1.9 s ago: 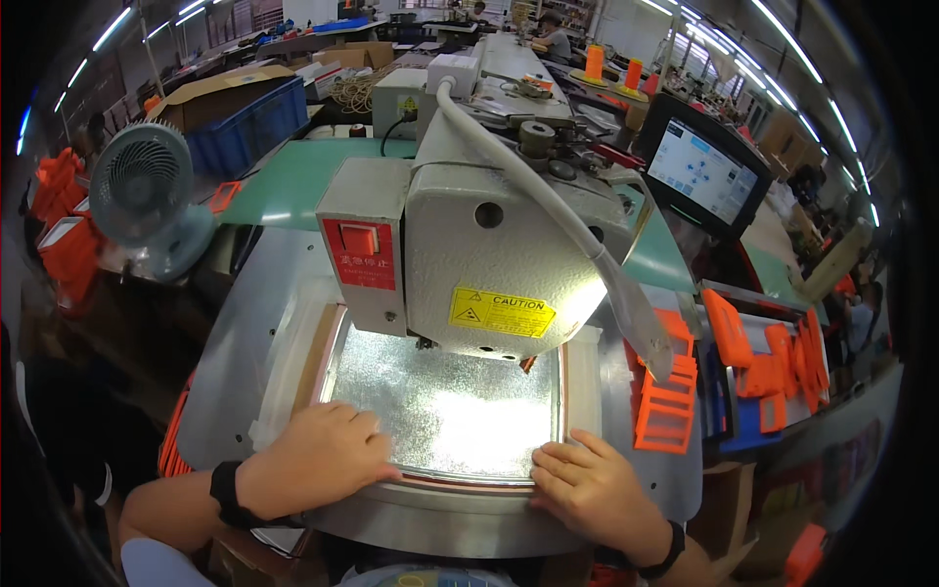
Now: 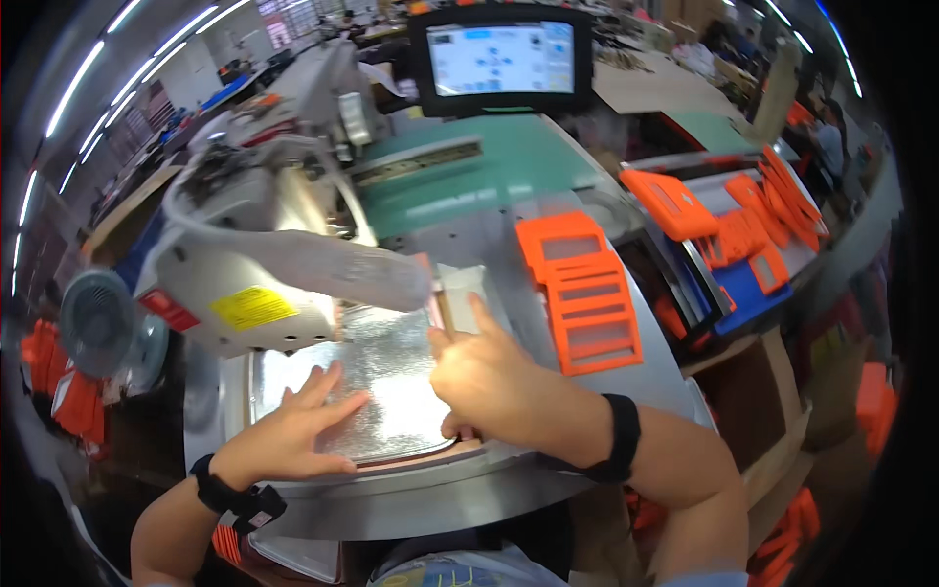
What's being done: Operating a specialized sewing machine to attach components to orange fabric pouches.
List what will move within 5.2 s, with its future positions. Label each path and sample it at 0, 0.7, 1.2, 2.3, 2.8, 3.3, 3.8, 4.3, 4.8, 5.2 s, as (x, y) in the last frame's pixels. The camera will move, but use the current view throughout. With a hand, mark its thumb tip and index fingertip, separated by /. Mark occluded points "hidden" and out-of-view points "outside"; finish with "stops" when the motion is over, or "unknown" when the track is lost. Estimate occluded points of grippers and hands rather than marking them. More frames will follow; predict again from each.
orange pouch shell with silver lining: (359, 384) (351, 396) (357, 393) (350, 396) (326, 401) (312, 382) (327, 382) (357, 375) (374, 368) (378, 363)
left hand: (352, 478)/(358, 400) (381, 470)/(390, 406) stops
right hand: (459, 419)/(450, 376) (481, 430)/(464, 351) (480, 432)/(460, 347) (486, 434)/(457, 347) (448, 447)/(423, 359) (434, 422)/(415, 339) (406, 389)/(406, 342) (438, 345)/(409, 309) (434, 336)/(403, 301) (447, 351)/(417, 282)

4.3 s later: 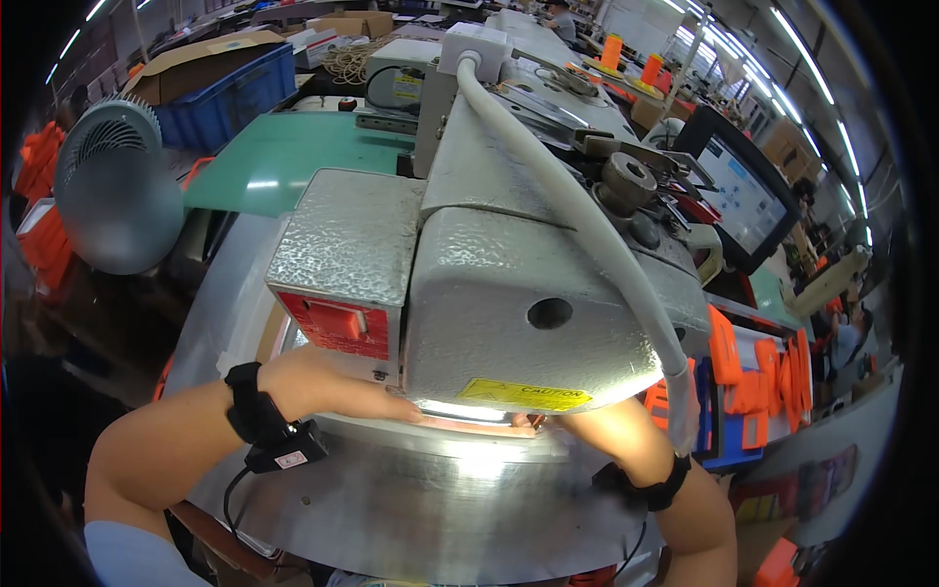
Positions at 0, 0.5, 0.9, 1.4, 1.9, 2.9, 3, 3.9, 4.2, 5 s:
orange pouch shell with silver lining: (448, 408) (475, 411) (465, 398) (434, 417) (416, 421) (313, 390) (299, 391) (233, 372) (200, 360) (154, 487)
left hand: (422, 418)/(412, 369) (470, 423)/(451, 386) (451, 417)/(443, 368) (436, 485)/(428, 409) (295, 395)/(292, 339) (340, 477)/(329, 445) (327, 468)/(317, 442) (242, 420)/(241, 391) (225, 411)/(217, 395) (144, 515)/(137, 509)
right hand: (539, 409)/(532, 364) (558, 410)/(543, 361) (542, 415)/(548, 340) (534, 490)/(561, 420) (528, 469)/(550, 449) (448, 454)/(460, 423) (439, 460)/(447, 427) (549, 393)/(541, 393) (536, 391)/(528, 399) (485, 461)/(493, 472)

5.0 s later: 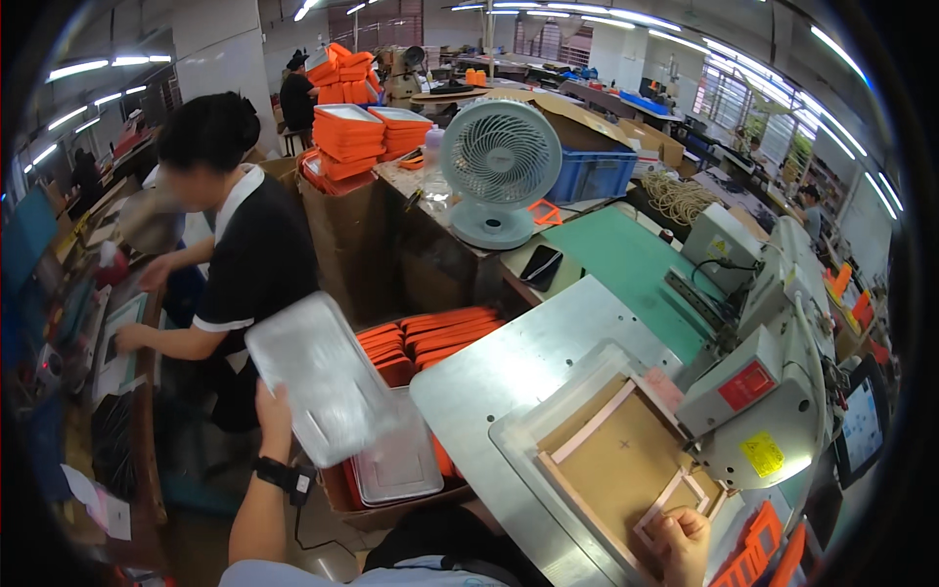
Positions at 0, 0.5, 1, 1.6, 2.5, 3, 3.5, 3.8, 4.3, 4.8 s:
orange pouch shell with silver lining: (323, 379) (393, 439) (382, 417) hidden hidden hidden hidden hidden hidden hidden
orange-framed clear window piece: outside outside outside outside outside (686, 522) (666, 515) stops
left hand: (286, 384)/(281, 374) (356, 438)/(346, 423) (601, 525)/(650, 507) (635, 430)/(629, 447) (635, 393)/(643, 395) (620, 504)/(653, 490) (606, 490)/(638, 465) (623, 518)/(659, 499) (628, 517)/(665, 500) (609, 520)/(638, 531)
right hand: (669, 519)/(668, 528) (667, 523)/(666, 526) (625, 542)/(625, 537) outside outside (679, 544)/(683, 530) (659, 533)/(672, 515) (654, 533)/(673, 511) (679, 527)/(690, 504) (652, 552)/(687, 508)

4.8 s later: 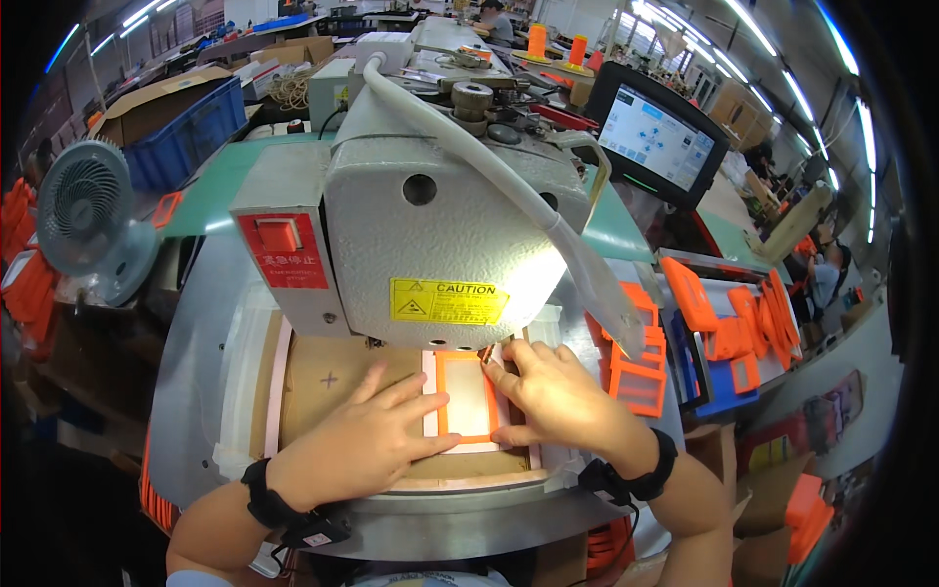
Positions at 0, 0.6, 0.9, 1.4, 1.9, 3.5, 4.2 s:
orange pouch shell with silver lining: hidden hidden hidden hidden hidden (730, 483) (556, 519)
left hand: (409, 454)/(452, 439) (409, 463)/(455, 439) (397, 453)/(441, 437) (387, 449)/(430, 436) (376, 445)/(419, 424) (396, 443)/(422, 432) outside/(423, 556)
right hand: (501, 433)/(494, 365) (496, 437)/(494, 368) (493, 420)/(493, 355) (674, 505)/(673, 506) outside (727, 551)/(722, 551) (697, 550)/(699, 550)

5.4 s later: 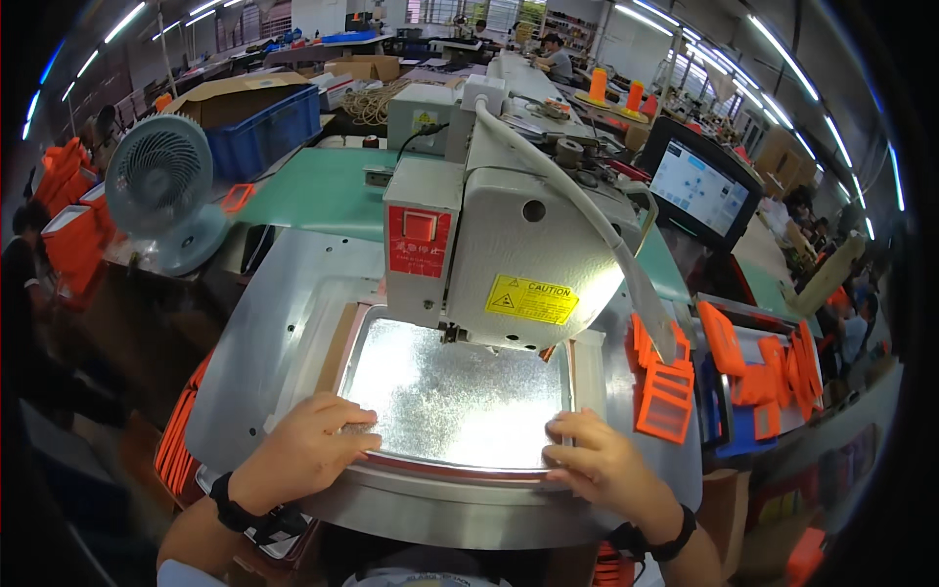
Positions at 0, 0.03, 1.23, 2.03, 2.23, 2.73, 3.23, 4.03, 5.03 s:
orange pouch shell with silver lining: (455, 396) (456, 395) (462, 402) (479, 392) (481, 393) (456, 406) (452, 395) stops
left hand: (360, 454)/(376, 442) (360, 454)/(376, 442) (434, 427)/(465, 373) (435, 477)/(440, 386) (431, 479)/(438, 387) (459, 478)/(456, 393) (460, 472)/(480, 397) (478, 474)/(492, 414) (475, 476)/(487, 418)
right hand: (549, 479)/(551, 458) (550, 479)/(551, 457) (541, 480)/(552, 465) (552, 414)/(554, 385) (556, 434)/(561, 414) (559, 462)/(564, 417) (559, 454)/(573, 378) (563, 455)/(574, 375) (560, 460)/(567, 369)

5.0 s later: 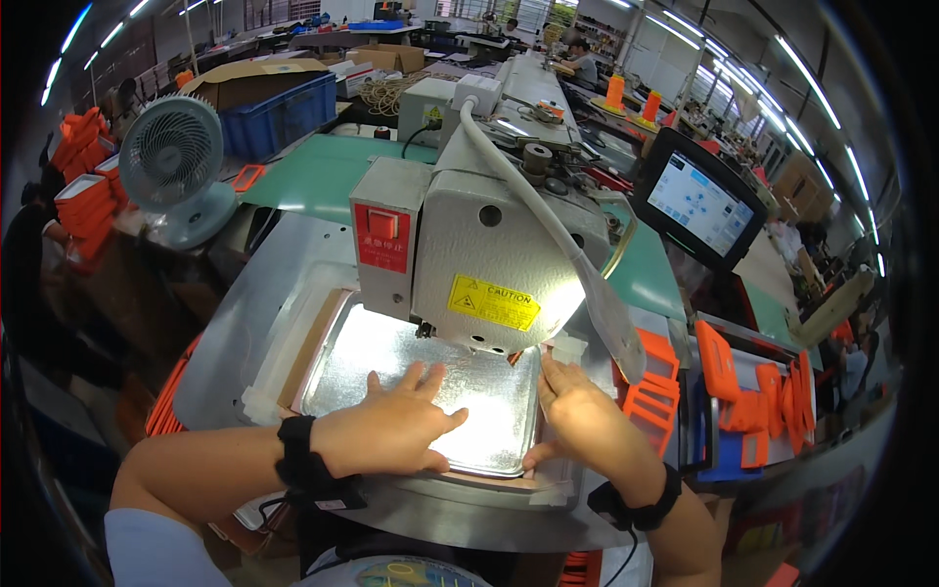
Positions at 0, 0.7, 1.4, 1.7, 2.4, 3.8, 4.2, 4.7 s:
orange pouch shell with silver lining: (425, 389) (425, 389) (389, 377) (388, 363) (415, 353) (461, 362) (443, 390) (406, 377)
left hand: (442, 469)/(462, 414) (447, 469)/(464, 415) (400, 458)/(422, 408) (400, 438)/(422, 389) (416, 389)/(423, 354) (459, 392)/(455, 341) (400, 435)/(396, 376) (297, 376)/(303, 333)
right hand: (530, 465)/(548, 375) (532, 466)/(548, 374) (490, 455)/(511, 374) (487, 449)/(511, 375) (502, 372)/(506, 330) (533, 391)/(534, 309) (524, 444)/(558, 393) (513, 435)/(529, 425)

